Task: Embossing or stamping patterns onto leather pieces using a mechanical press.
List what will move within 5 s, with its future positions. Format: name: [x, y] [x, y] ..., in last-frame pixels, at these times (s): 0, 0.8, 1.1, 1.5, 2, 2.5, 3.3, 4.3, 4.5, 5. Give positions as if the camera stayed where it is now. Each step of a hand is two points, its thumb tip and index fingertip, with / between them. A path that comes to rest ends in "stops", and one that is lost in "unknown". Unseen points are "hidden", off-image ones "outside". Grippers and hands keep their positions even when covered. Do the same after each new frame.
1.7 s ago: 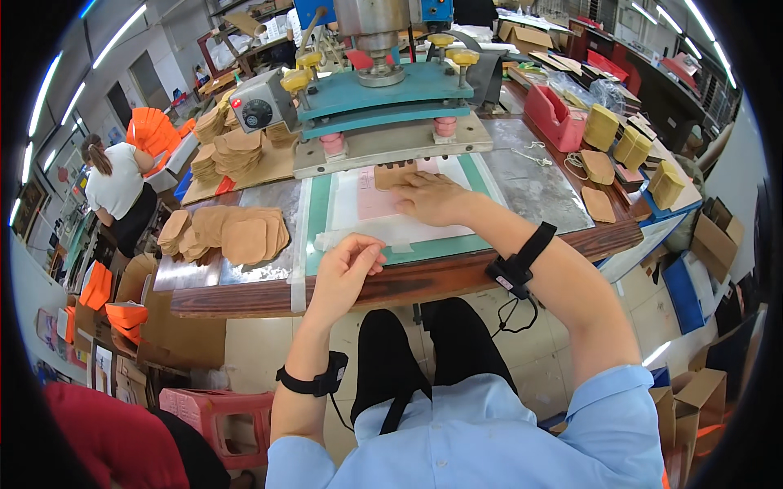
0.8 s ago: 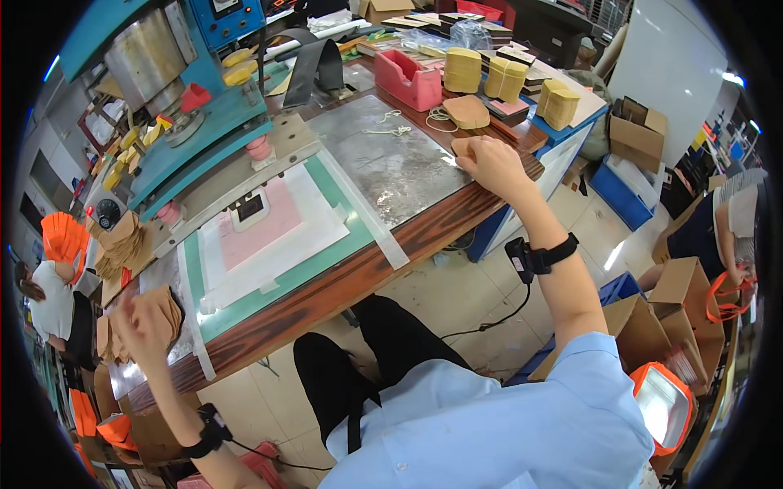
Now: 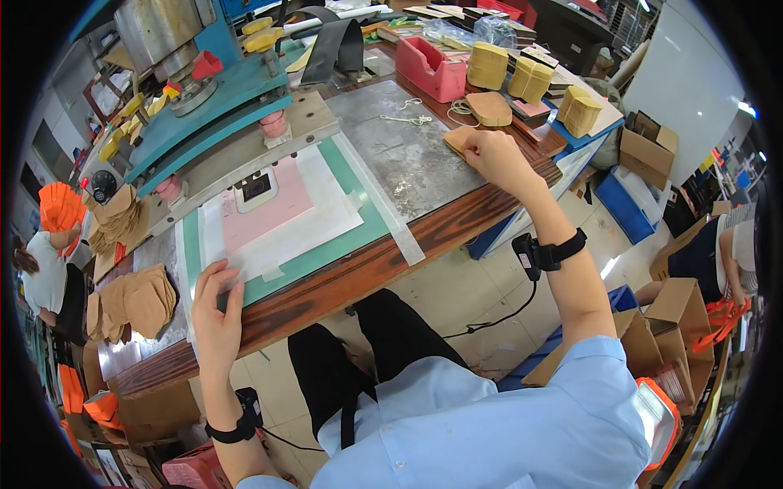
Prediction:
tan leather piece: [461, 141] [270, 220] [256, 209] [253, 193] stops
left hand: [236, 287]/[233, 276] [299, 283]/[279, 245] [292, 265]/[270, 230] [278, 235]/[251, 206] [272, 235]/[247, 205] [270, 235]/[246, 206] [246, 231]/[241, 218] [225, 305]/[230, 284] stops
right hand: [468, 150]/[473, 146] [315, 255]/[305, 236] [301, 246]/[290, 216] [287, 227]/[280, 200] [285, 223]/[280, 197] [285, 212]/[283, 198] [300, 198]/[286, 192] [385, 220]/[358, 212] stops

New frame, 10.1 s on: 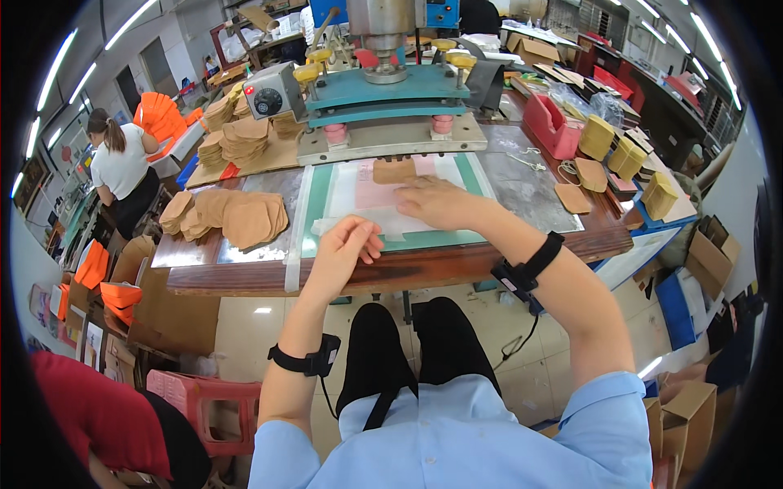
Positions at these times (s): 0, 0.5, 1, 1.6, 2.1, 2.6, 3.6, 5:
tan leather piece: [394, 170] [366, 187] [251, 217] [250, 226] stops
tan leather piece: [573, 198] [573, 198] [560, 201] [554, 200] [520, 175] [396, 197] [394, 172] [394, 172]
tan leather piece: hidden hidden hidden hidden [533, 197] [514, 216] stops
left hand: [367, 225]/[377, 234] [340, 213]/[350, 209] [239, 211]/[232, 200] [365, 241]/[366, 233] [374, 249]/[377, 240] [407, 248]/[398, 214] [404, 215]/[390, 181] [392, 204]/[383, 185]
right hand: [404, 212]/[401, 194] [388, 226]/[380, 201] [547, 205]/[550, 199] [570, 216]/[569, 214] [541, 195]/[540, 195] [430, 238]/[423, 216] [419, 205]/[412, 185] [432, 195]/[415, 182]

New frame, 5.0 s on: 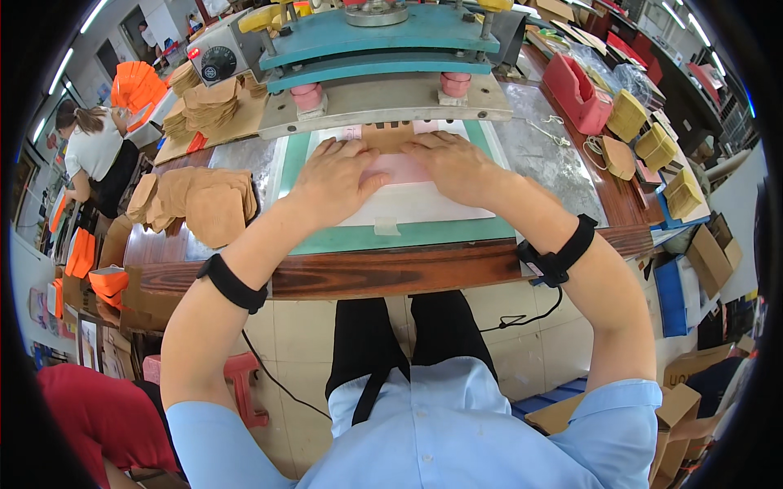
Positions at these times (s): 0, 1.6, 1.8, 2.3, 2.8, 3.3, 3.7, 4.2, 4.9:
left hand: [384, 179]/[373, 152] [384, 355]/[390, 357] [331, 278]/[352, 277] [306, 238]/[317, 228] [304, 236]/[319, 218] [308, 232]/[320, 212] [308, 232]/[319, 212] [303, 236]/[316, 213] [300, 232]/[314, 212]
right hand: [434, 165]/[413, 148] [474, 348]/[456, 342] [480, 250]/[468, 247] [497, 221]/[480, 204] [495, 213]/[476, 197] [497, 210]/[478, 192] [496, 213]/[479, 194] [496, 214]/[476, 195] [496, 220]/[477, 199]

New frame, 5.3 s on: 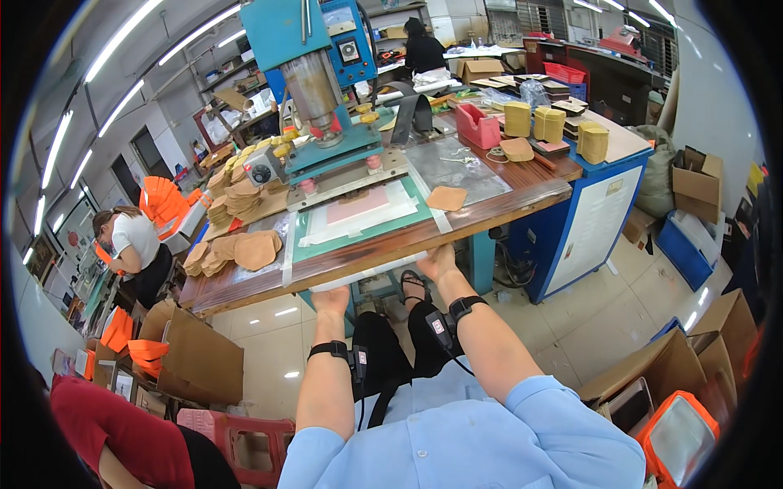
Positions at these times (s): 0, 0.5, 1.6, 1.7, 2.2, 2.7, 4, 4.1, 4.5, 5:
tan leather piece: [355, 197] [355, 197] [355, 197] [355, 197] [355, 197] [355, 197] [332, 205] [319, 222] [263, 243] [261, 246]
tan leather piece: [447, 198] [447, 198] [447, 198] [447, 198] [447, 198] [447, 198] [447, 198] [447, 198] [446, 198] [408, 209]
left hand: [313, 275]/[321, 259] [312, 275]/[321, 260] [303, 272]/[313, 259] [302, 267]/[313, 252] [328, 291]/[342, 288] [339, 232]/[344, 235] [316, 226]/[327, 225] [314, 225]/[321, 225] [253, 233]/[247, 225] [330, 237]/[331, 229]
right hand: [439, 232]/[426, 224] [439, 231]/[426, 222] [424, 229]/[412, 223] [422, 231]/[411, 225] [404, 276]/[401, 288] [402, 253]/[401, 260] [348, 234]/[344, 218] [348, 247]/[337, 228] [447, 213]/[448, 208] [424, 204]/[420, 203]

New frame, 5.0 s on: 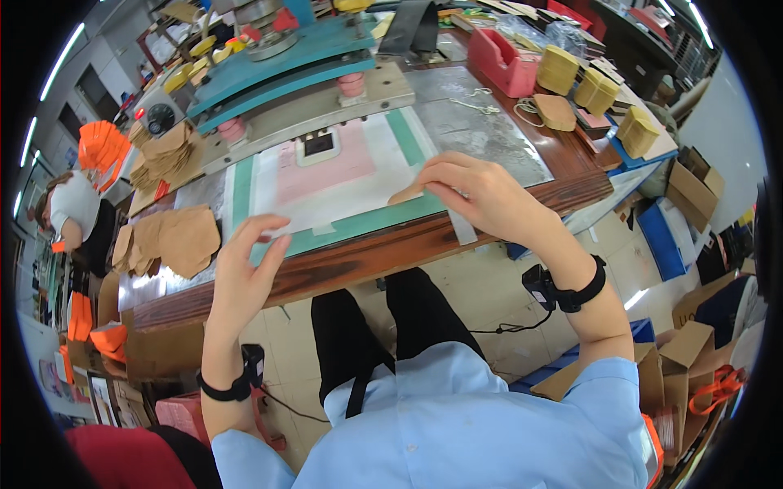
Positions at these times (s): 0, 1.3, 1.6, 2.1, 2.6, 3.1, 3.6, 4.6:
tan leather piece: [409, 193] [356, 174] [347, 182] [344, 190] [334, 171] [318, 149] stops
left hand: [284, 241]/[284, 225] [344, 227]/[335, 185] [352, 246]/[336, 202] [307, 259]/[306, 236] [348, 234]/[327, 186] [333, 193]/[307, 158] unknown
right hand: [439, 193]/[432, 189] [372, 217]/[360, 197] [379, 222]/[366, 202] [402, 208]/[390, 189] [365, 212]/[355, 183] [347, 187]/[337, 165] [354, 178]/[343, 157] [354, 174]/[340, 157]

